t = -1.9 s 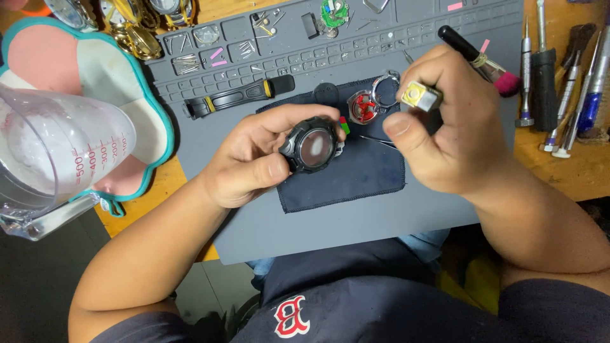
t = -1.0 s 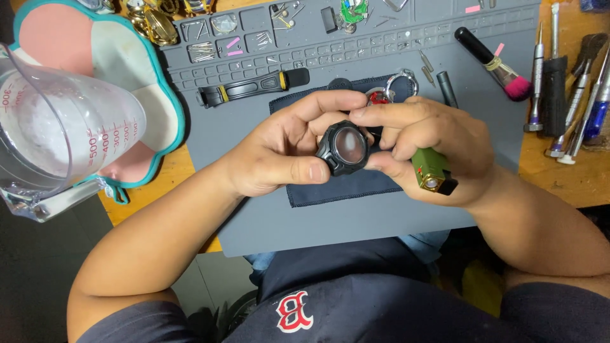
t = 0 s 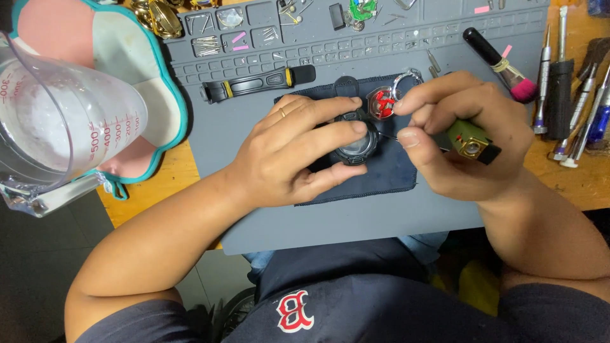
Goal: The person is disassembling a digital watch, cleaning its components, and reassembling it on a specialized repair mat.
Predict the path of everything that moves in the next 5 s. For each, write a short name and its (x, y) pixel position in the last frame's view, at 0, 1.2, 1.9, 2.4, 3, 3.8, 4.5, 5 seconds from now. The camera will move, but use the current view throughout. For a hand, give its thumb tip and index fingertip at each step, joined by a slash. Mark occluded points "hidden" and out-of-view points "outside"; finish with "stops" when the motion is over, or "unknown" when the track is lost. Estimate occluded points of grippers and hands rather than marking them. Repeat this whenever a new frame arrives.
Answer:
black watch case: (355, 139) (353, 143) (353, 138) (322, 128) (326, 133) (337, 141) (325, 126) (331, 134)
green lighter: (470, 142) (467, 140) (434, 125) (449, 128) (422, 137) (492, 101) (474, 104) (440, 137)
left hand: (362, 169)/(355, 133) (360, 173)/(343, 150) (358, 162)/(352, 103) (329, 131)/(326, 123) (337, 135)/(332, 134) (340, 141)/(342, 132) (331, 124)/(339, 122) (330, 143)/(350, 114)
right hand: (406, 125)/(429, 130) (403, 130)/(427, 127) (375, 147)/(402, 136) (391, 134)/(416, 123) (364, 157)/(393, 141) (414, 111)/(446, 106) (410, 104)/(438, 100) (385, 133)/(407, 127)

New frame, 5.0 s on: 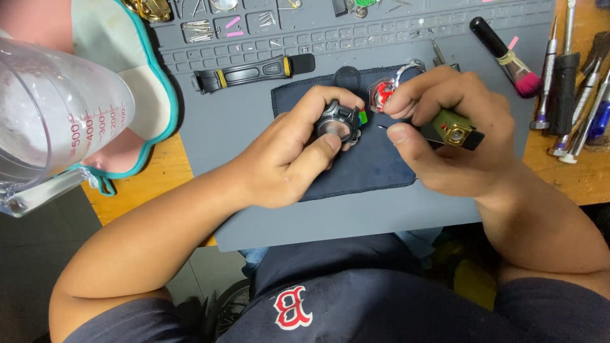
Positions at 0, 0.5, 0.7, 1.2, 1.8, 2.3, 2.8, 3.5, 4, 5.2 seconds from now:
black watch case: (336, 127) (347, 127) (342, 122) (353, 142) (349, 121) (357, 165) (362, 171) (360, 166) (361, 169) (309, 109)
green lighter: (452, 131) (438, 129) (436, 130) (452, 118) (414, 124) hidden hidden hidden hidden (447, 99)
left hand: (336, 136)/(356, 106) (347, 143)/(365, 93) (343, 139)/(361, 85) (367, 179)/(362, 106) (354, 166)/(353, 83) (365, 197)/(365, 125) (369, 200)/(347, 111) (372, 194)/(334, 95) (370, 199)/(338, 101) (292, 128)/(342, 81)
right hand: (393, 126)/(417, 120) (385, 131)/(409, 122) (386, 141)/(409, 126) (393, 151)/(416, 133) (402, 142)/(415, 120) (379, 169)/(363, 154) (377, 176)/(370, 167) (375, 169)/(357, 153) (369, 168)/(337, 129) (464, 76)/(425, 125)

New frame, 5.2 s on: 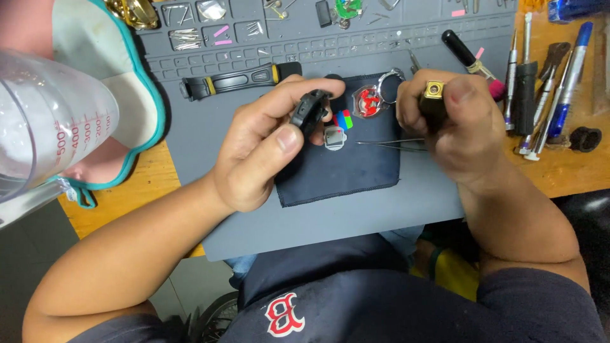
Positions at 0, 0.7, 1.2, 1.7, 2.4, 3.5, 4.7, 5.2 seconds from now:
black watch case: (309, 113) (349, 151) (353, 158) (330, 142) (346, 149) (369, 116) (351, 132) (336, 136)
green lighter: (433, 103) hidden hidden (432, 80) (454, 140) (476, 104) (408, 158) (443, 95)
left hand: (295, 131)/(337, 87) (361, 190)/(307, 99) (365, 195)/(321, 96) (326, 172)/(311, 70) (321, 134)/(340, 127) (325, 162)/(310, 145) (335, 150)/(323, 148) (326, 145)/(306, 150)
right hand: (449, 82)/(412, 128) (377, 150)/(374, 163) (368, 156)/(370, 168) (433, 89)/(403, 89) (378, 162)/(410, 148) (395, 117)/(435, 108) (359, 131)/(386, 142) (420, 102)/(414, 83)

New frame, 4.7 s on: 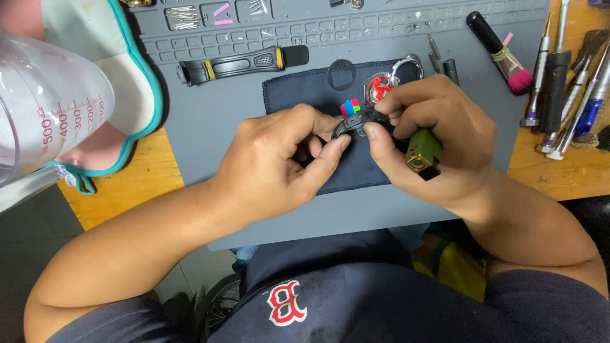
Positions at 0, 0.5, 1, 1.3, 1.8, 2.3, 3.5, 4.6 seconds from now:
black watch case: (362, 124) (346, 128) (339, 130) (338, 127) (340, 128) (344, 127) (340, 125) (333, 125)
green lighter: (423, 152) (468, 83) (398, 144) (362, 152) (466, 61) (434, 89) stops
black pen-shaped tool: (447, 99) (447, 99) (447, 99) (447, 99) (447, 99) (447, 99) (487, 116) (402, 163)
left hand: (344, 143)/(330, 140) (334, 136)/(312, 142) (326, 137)/(308, 143) (326, 137)/(306, 144) (326, 133)/(307, 139) (330, 134)/(314, 140) (328, 130)/(306, 136) (321, 127)/(305, 135)
right hand: (372, 123)/(402, 135) (445, 93)/(438, 69) (377, 150)/(393, 121) (349, 161)/(357, 141) (457, 58)/(483, 45) (480, 65)/(491, 56) (436, 113)/(443, 108) (368, 161)/(376, 145)

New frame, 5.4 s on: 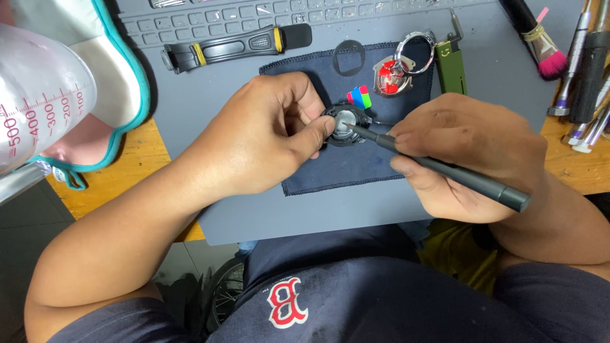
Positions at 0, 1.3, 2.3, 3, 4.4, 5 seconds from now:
black watch case: (345, 125) (347, 126) (342, 125) (350, 143) (362, 131) (377, 132)
black pen-shaped tool: (438, 166) (466, 169) (579, 87) (493, 63) (495, 70) (495, 70)
left hand: (331, 126)/(314, 136) (335, 127)/(311, 136) (351, 131)/(357, 120) (343, 142)/(362, 125) (357, 138)/(325, 149) (376, 174)/(354, 114)
right hand: (390, 154)/(401, 145) (413, 155)/(423, 147) (587, 97)/(588, 69) (491, 81)/(510, 52) (381, 121)/(384, 120) (401, 118)/(398, 124)

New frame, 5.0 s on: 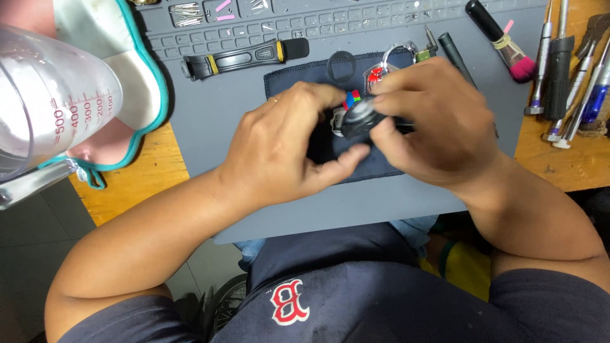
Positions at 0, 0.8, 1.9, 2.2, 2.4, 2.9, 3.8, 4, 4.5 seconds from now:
black watch case: (361, 117) (340, 110) (330, 112) (341, 121) (335, 113) hidden hidden hidden hidden
silver bezel ring: (398, 59) (403, 62) (413, 47) stops
left hand: (361, 153)/(341, 101) (351, 138)/(343, 63) (356, 135)/(324, 90) (366, 145)/(334, 87) (346, 124)/(328, 72) (324, 121)/(318, 71) (372, 124)/(365, 118) (372, 129)/(366, 127) (368, 133)/(361, 131)
right hand: (381, 106)/(378, 111) (434, 59)/(407, 47) (411, 57)/(390, 71) (449, 57)/(415, 73) (403, 66)/(398, 80) (378, 74)/(387, 77) (388, 115)/(384, 115) (383, 122)/(399, 106) outside

